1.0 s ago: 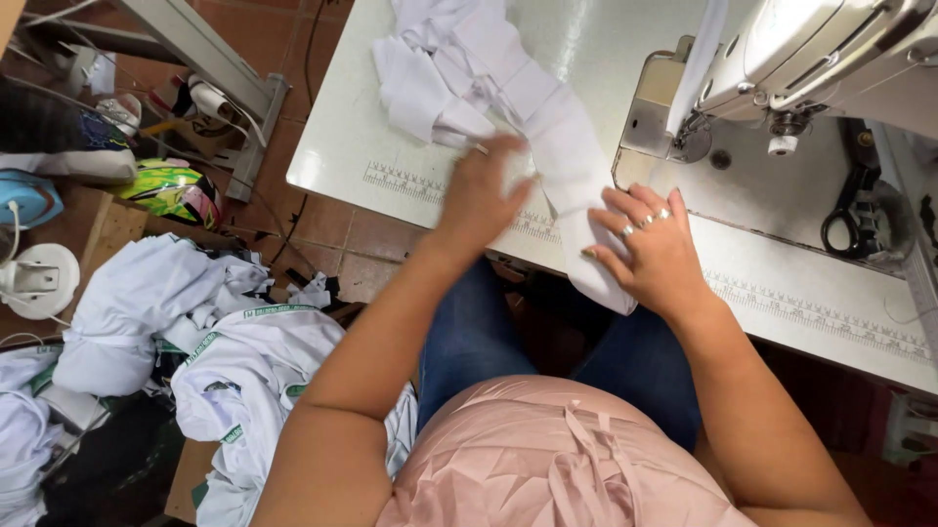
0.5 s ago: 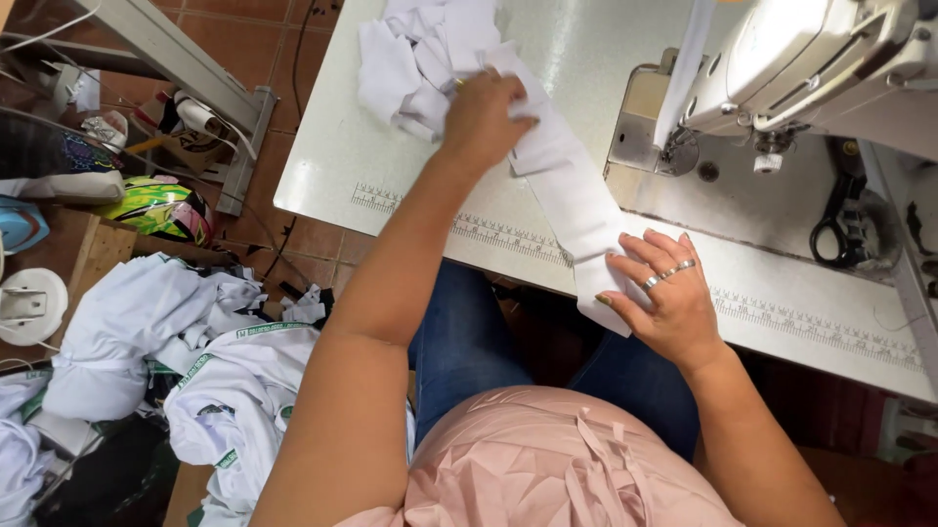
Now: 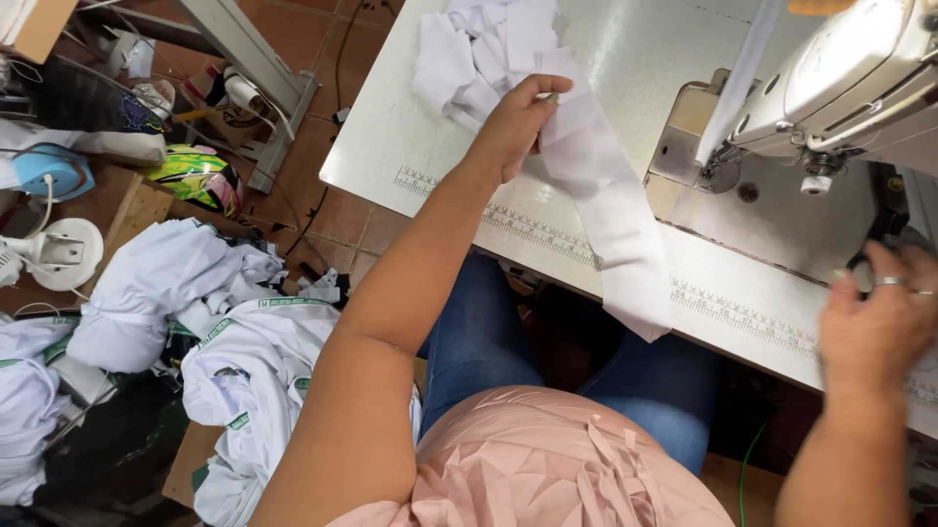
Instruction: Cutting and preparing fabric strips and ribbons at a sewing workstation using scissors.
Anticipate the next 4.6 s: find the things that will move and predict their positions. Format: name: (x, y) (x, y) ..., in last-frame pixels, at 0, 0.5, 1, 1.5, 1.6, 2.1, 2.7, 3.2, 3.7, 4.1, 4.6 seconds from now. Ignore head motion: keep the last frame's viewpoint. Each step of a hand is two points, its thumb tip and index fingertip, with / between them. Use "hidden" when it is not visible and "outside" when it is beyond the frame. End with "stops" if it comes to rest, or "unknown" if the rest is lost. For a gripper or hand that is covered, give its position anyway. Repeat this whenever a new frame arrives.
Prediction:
large black scissors: (885, 222) (885, 225) (875, 303) (865, 371) (836, 371) (656, 329) (657, 337) (875, 322) hidden hidden hidden
long white fabric strip: (613, 212) (609, 209) (605, 201) (610, 216) (607, 216) (596, 225) (604, 234) (625, 230) (588, 368) (638, 342) (635, 336)
left hand: (549, 98)/(571, 88) (551, 153)/(555, 125) (532, 129)/(550, 106) (532, 161)/(531, 138) (528, 157)/(528, 157) (563, 153)/(575, 143) (602, 256)/(605, 248) (610, 167)/(619, 147) (605, 360)/(617, 343) (624, 348)/(640, 329) (622, 300)/(632, 288)
right hand: (847, 278)/(870, 247) (862, 268)/(894, 238) unknown

